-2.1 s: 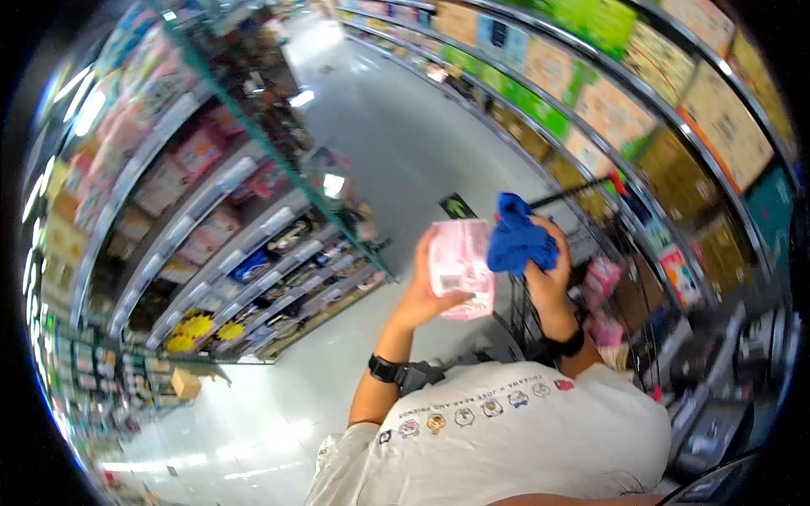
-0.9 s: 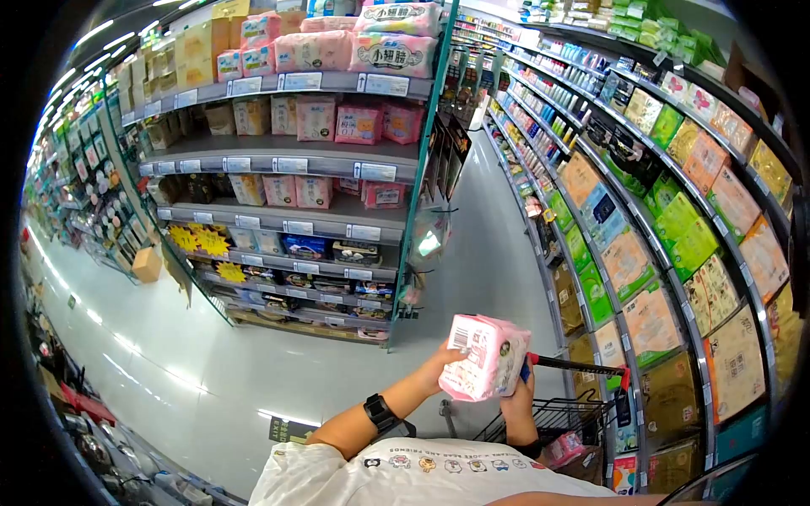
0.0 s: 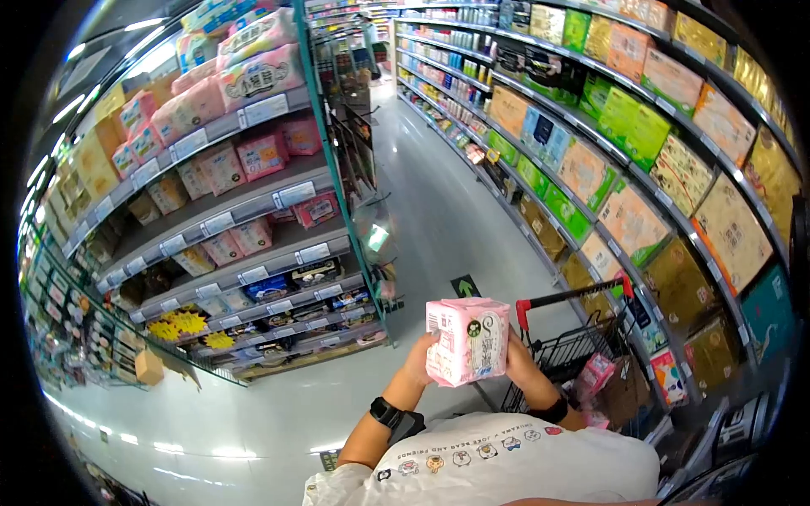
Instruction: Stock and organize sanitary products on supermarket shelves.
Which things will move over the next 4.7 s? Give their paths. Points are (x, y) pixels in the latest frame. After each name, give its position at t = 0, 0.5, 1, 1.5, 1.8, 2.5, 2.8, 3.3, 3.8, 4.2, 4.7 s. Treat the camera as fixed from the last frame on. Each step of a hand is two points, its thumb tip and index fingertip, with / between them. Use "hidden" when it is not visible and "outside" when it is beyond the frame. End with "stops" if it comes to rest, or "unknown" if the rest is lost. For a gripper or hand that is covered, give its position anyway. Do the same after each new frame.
light pink sanitary pad pack: (467, 340) (474, 350) (476, 353) (476, 350) (476, 352) (500, 332) (502, 337) (492, 347) (468, 339) (467, 341) (524, 330)
blue cleaning cloth: (494, 307) (478, 295) (463, 302) (444, 326) (433, 338) (457, 375) (455, 377) (455, 390) (445, 378) (455, 388) (480, 389)
left hand: (433, 337)/(455, 327) (448, 352)/(466, 334) (457, 351)/(457, 310) (458, 339)/(450, 318) (428, 322)/(427, 314) (456, 350)/(464, 343) (449, 328)/(463, 346) (464, 354)/(470, 352) (437, 346)/(438, 345) (441, 352)/(443, 349) (490, 359)/(485, 337)
right hand: (498, 338)/(492, 317) (502, 361)/(483, 329) (506, 359)/(480, 331) (508, 346)/(485, 331) (510, 342)/(485, 331) (528, 318)/(499, 311) (531, 321)/(507, 316) (519, 334)/(502, 327) (489, 318)/(461, 325) (488, 325)/(462, 329) (534, 345)/(539, 302)

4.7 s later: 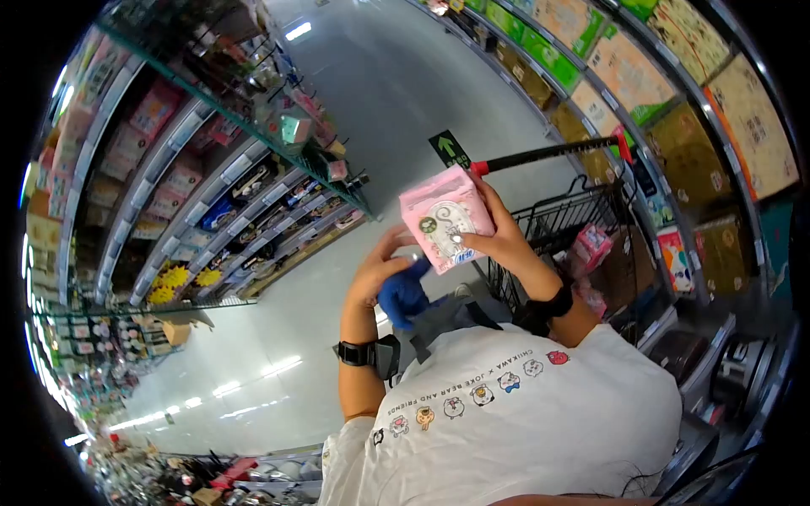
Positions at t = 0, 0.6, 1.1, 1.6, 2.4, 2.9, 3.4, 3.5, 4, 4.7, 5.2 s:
light pink sanitary pad pack: (447, 219) (437, 227) (384, 244) (255, 310) (205, 362) (183, 243) (179, 195) (175, 195) (170, 199) (156, 222) (158, 220)
blue cleaning cloth: (405, 295) (427, 302) (386, 321) (274, 363) (241, 398) (207, 284) (197, 230) (191, 230) (172, 248) (150, 263) (155, 250)
left hand: (412, 257)/(410, 225) (426, 271)/(429, 237) (380, 288)/(374, 251) (266, 342)/(242, 309) (222, 386)/(211, 370) (194, 269)/(186, 251) (184, 215)/(178, 206) (180, 214)/(171, 206) (171, 221)/(166, 209) (148, 234)/(147, 231) (150, 224)/(149, 225)
right hand: (462, 240)/(469, 176) (478, 262)/(479, 183) (401, 275)/(403, 217) (281, 332)/(258, 284) (211, 371)/(184, 335) (192, 254)/(180, 205) (187, 208)/(186, 161) (183, 206)/(183, 160) (179, 206)/(178, 167) (165, 220)/(167, 195) (162, 214)/(164, 202)

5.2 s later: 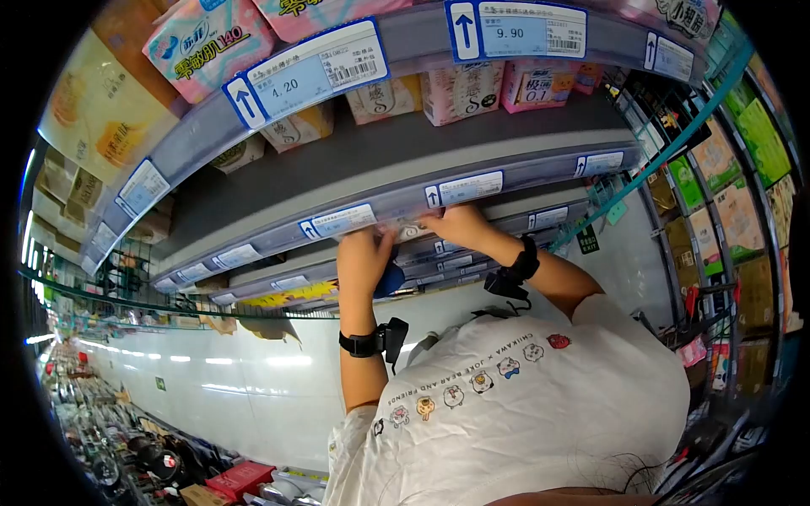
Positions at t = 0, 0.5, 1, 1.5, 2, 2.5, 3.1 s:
blue cleaning cloth: (390, 278) (392, 283) (394, 295) (388, 278) (394, 283) (396, 286) (398, 289)
left hand: (393, 231)/(379, 228) (398, 239)/(380, 238) (402, 242)/(379, 231) (396, 233)/(382, 227) (407, 240)/(391, 224) stops
right hand: (418, 222)/(421, 203) (423, 232)/(427, 195) (436, 236)/(438, 201) (426, 233)/(424, 214) (521, 171)/(526, 152) unknown

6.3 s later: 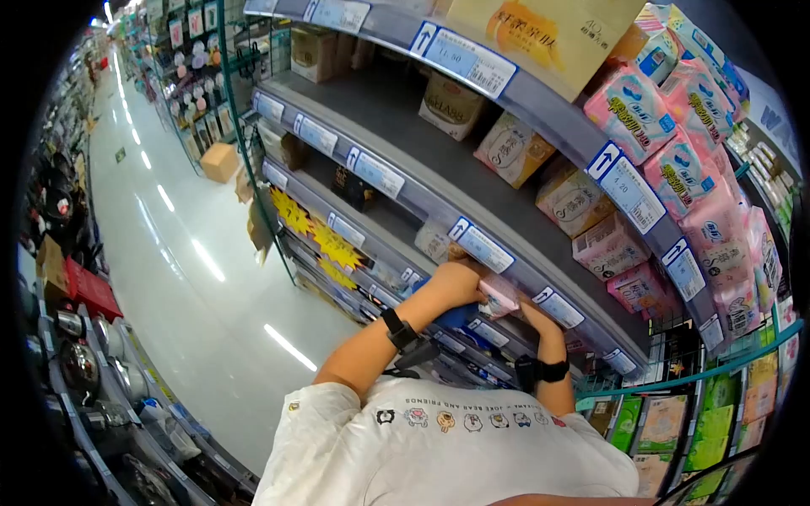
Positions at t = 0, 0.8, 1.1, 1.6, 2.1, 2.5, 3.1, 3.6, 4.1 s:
blue cleaning cloth: (453, 312) (436, 336) (428, 348) (468, 481) outside outside outside outside outside
left hand: (484, 300)/(479, 277) (457, 307)/(461, 278) (445, 335)/(454, 321) (496, 486)/(519, 475) outside outside outside outside outside

